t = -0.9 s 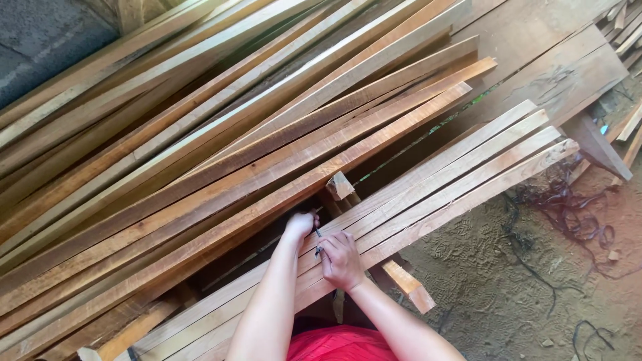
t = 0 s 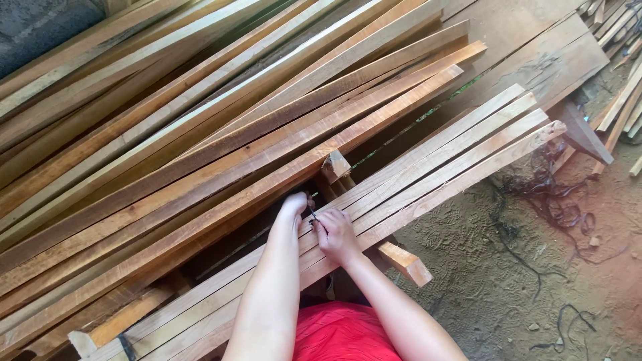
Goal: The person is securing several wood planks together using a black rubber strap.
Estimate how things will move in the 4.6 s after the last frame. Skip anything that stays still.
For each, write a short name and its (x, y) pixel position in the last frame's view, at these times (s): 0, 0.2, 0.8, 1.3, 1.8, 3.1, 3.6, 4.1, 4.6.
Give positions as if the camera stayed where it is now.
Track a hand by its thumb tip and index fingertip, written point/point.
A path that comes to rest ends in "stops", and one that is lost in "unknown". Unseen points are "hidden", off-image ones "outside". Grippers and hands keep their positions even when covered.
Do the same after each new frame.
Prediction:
black rubber strap: (312, 214) (316, 211) (316, 198) (327, 212) (316, 199) (317, 193) (305, 195) (307, 191) (319, 195)
left hand: (311, 193)/(315, 193) (310, 192)/(315, 193) (308, 191)/(315, 199) (310, 188)/(316, 195) (306, 186)/(315, 194) (304, 184)/(310, 190) (296, 185)/(303, 197) (302, 205)/(312, 196) (301, 209)/(303, 206)
right hand: (317, 224)/(317, 225) (321, 228)/(319, 225) (313, 198)/(311, 203) (314, 186)/(317, 188) (311, 207)/(315, 207) (317, 196)/(313, 198) (306, 205)/(305, 199) (309, 201)/(308, 205) (312, 199)/(310, 204)

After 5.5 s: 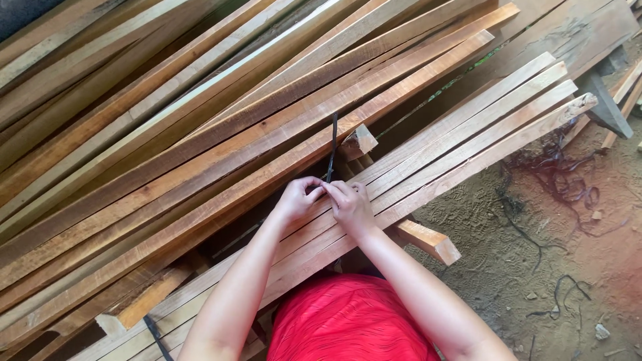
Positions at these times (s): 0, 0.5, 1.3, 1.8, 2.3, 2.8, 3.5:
black rubber strap: (329, 178) (331, 187) (335, 193) (331, 187) (333, 194) (332, 187) (332, 193)
left hand: (324, 189)/(324, 186) (329, 191)/(328, 190) (328, 188)/(330, 188) (326, 186)/(329, 186) (326, 183)/(328, 187) (329, 169)/(325, 173) (330, 175)/(333, 178)
right hand: (330, 195)/(324, 184) (335, 192)/(337, 189) (334, 190)/(336, 184) (326, 194)/(334, 180) (335, 190)/(338, 188) (333, 200)/(341, 204) (319, 206)/(338, 213)

